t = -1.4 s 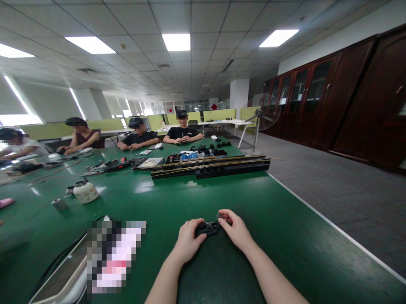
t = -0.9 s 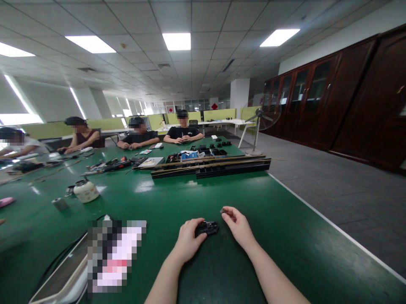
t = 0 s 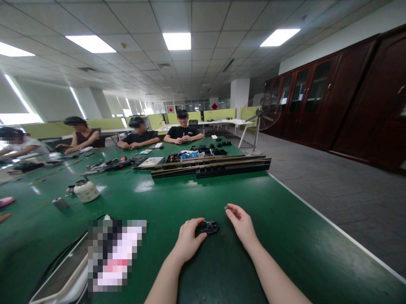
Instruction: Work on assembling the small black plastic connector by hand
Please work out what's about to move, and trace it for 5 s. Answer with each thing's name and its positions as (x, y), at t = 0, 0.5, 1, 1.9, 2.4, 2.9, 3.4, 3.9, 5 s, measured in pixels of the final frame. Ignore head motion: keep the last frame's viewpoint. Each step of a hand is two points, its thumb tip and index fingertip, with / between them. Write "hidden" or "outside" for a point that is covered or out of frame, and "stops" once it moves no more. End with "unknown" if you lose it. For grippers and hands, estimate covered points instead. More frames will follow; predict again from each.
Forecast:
small dark insert piece: (226, 208) (225, 209) (220, 213) (210, 225) stops
right hand: (226, 209)/(226, 206) (225, 210)/(225, 207) (221, 215)/(220, 210) (213, 232)/(208, 227) (214, 233)/(208, 228) (217, 234)/(210, 219) (216, 234)/(211, 220) (216, 234)/(211, 220) (213, 236)/(210, 227)

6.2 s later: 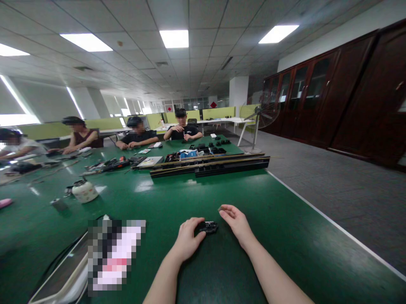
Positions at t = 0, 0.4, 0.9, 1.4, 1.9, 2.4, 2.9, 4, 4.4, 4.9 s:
small dark insert piece: (219, 209) (223, 208) (223, 208) (219, 209) (215, 214) (210, 225) (211, 224) hidden hidden hidden
right hand: (219, 211)/(221, 207) (223, 208)/(224, 205) (223, 207)/(225, 205) (220, 211)/(221, 207) (215, 217)/(215, 212) (210, 231)/(206, 226) (213, 235)/(208, 219) (220, 228)/(210, 217) (218, 226)/(211, 218) (220, 223)/(213, 216)

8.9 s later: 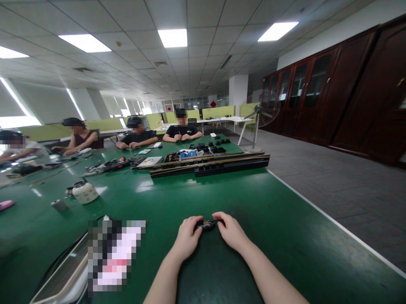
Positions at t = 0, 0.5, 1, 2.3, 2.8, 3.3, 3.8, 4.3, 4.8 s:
small dark insert piece: hidden hidden hidden (210, 224) (212, 222) (217, 212) (220, 209) stops
right hand: (220, 223)/(211, 216) (220, 223)/(211, 216) (220, 223)/(212, 216) (212, 233)/(208, 225) (212, 225)/(211, 221) (215, 216)/(217, 212) (220, 209)/(222, 206) stops

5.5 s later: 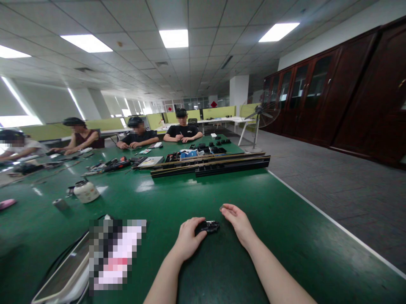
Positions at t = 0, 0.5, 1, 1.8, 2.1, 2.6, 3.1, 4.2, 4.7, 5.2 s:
small dark insert piece: (221, 209) (217, 212) (211, 221) (212, 224) (211, 224) (210, 225) (210, 226) hidden hidden hidden
right hand: (221, 209)/(223, 206) (216, 215)/(217, 210) (212, 224)/(210, 217) (211, 227)/(208, 224) (211, 226)/(209, 222) (210, 227)/(207, 225) (211, 229)/(208, 226) (219, 211)/(214, 214) (218, 212)/(214, 214) (218, 214)/(214, 214)

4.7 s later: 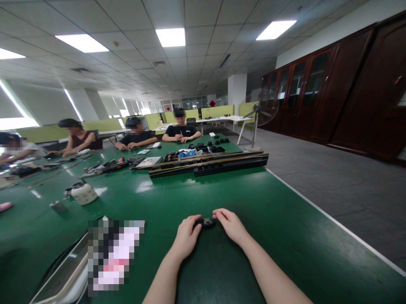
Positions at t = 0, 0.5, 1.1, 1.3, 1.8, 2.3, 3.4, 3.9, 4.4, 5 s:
small dark insert piece: hidden hidden hidden hidden hidden hidden hidden (207, 221) (209, 224) (213, 214)
right hand: (216, 211)/(212, 213) (216, 213)/(212, 213) (216, 214)/(211, 214) (216, 214)/(211, 214) (217, 212)/(213, 211) (220, 206)/(217, 206) (217, 212)/(213, 211) (210, 222)/(207, 218) (211, 228)/(207, 223) (213, 215)/(212, 212)

